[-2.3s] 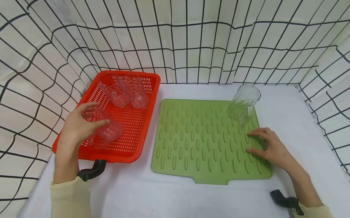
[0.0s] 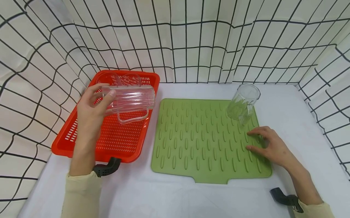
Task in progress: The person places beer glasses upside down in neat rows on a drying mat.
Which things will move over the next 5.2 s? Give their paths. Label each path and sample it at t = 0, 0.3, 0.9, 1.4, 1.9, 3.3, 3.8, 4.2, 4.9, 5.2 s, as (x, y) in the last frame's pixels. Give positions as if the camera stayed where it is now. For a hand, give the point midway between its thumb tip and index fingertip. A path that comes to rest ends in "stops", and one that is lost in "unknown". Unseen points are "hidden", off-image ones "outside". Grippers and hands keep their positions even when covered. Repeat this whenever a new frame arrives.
clear beer glass with handle: (129, 99) (133, 100) (140, 99) (148, 99) (155, 100) (173, 100) (181, 102) (186, 104) (192, 107) (192, 107)
left hand: (106, 88) (112, 90) (119, 89) (126, 89) (134, 89) (152, 89) (160, 91) (165, 93) (170, 95) (169, 94)
right hand: (240, 141) (242, 137) (248, 127) (249, 121) (240, 119) (215, 113) (207, 112) (200, 112) stops

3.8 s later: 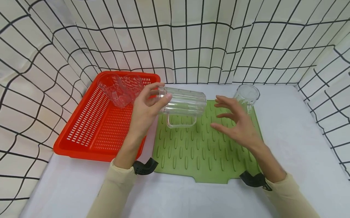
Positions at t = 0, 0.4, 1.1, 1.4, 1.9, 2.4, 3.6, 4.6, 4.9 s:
clear beer glass with handle: (182, 102) (186, 104) (193, 107) (192, 107) (193, 106) (196, 104) (212, 97) (215, 93) (215, 93)
left hand: (160, 91) (166, 93) (171, 95) (170, 94) (170, 94) (172, 95) (176, 107) (181, 132) (181, 137)
right hand: (207, 112) (201, 112) (201, 111) (201, 111) (203, 108) (209, 103) (220, 88) (213, 87) (212, 88)

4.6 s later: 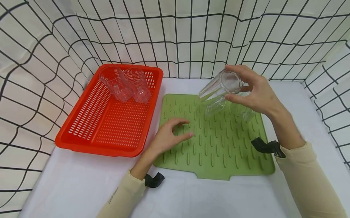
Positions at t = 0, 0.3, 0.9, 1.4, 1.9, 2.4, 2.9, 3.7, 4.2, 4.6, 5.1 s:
clear beer glass with handle: (220, 89) (220, 89) (221, 90) (221, 94) (220, 97) (218, 98) stops
left hand: (184, 128) (183, 133) (181, 139) (181, 140) (181, 141) (182, 141) (182, 141) (182, 141) (182, 140) (182, 140) (181, 138)
right hand: (218, 83) (217, 84) (216, 84) (214, 87) (212, 91) (211, 91) (209, 91) (206, 90) (207, 89) (208, 87) (216, 85)

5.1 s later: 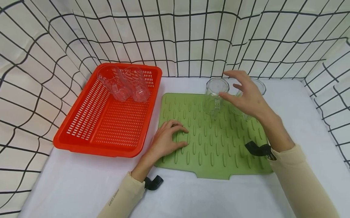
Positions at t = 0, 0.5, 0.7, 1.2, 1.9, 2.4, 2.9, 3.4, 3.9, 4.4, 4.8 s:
left hand: (181, 137) (179, 131) (178, 127) (178, 113) (165, 98) (154, 90) (145, 83) (136, 78) (129, 77) stops
right hand: (215, 84) (223, 87) (225, 92) (229, 108) (235, 122) (236, 127) (239, 130) (240, 133) stops

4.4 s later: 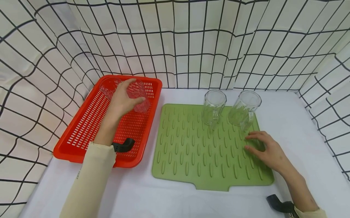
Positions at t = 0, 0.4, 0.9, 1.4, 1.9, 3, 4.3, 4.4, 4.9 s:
clear beer glass with handle: (137, 96) (137, 96) (137, 96) (137, 96) (138, 97) (135, 91) (143, 82) (144, 82) (153, 83)
left hand: (133, 89) (132, 88) (128, 85) (129, 85) (131, 87) (127, 81) (128, 76) (129, 76) (136, 77)
right hand: (238, 143) (238, 143) (238, 143) (237, 143) (237, 144) (237, 144) (243, 137) (245, 135) (249, 124)

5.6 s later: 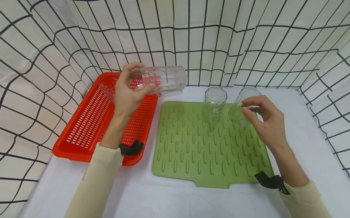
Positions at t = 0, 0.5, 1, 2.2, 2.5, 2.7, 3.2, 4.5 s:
clear beer glass with handle: (161, 80) (170, 80) (182, 81) (189, 82) (189, 81) (190, 80) (192, 78) (188, 82)
left hand: (143, 75) (149, 76) (158, 77) (164, 79) (164, 81) (166, 85) (170, 101) (185, 136)
right hand: (237, 107) (222, 93) (208, 80) (201, 73) (199, 72) (198, 71) (196, 70) (181, 76)

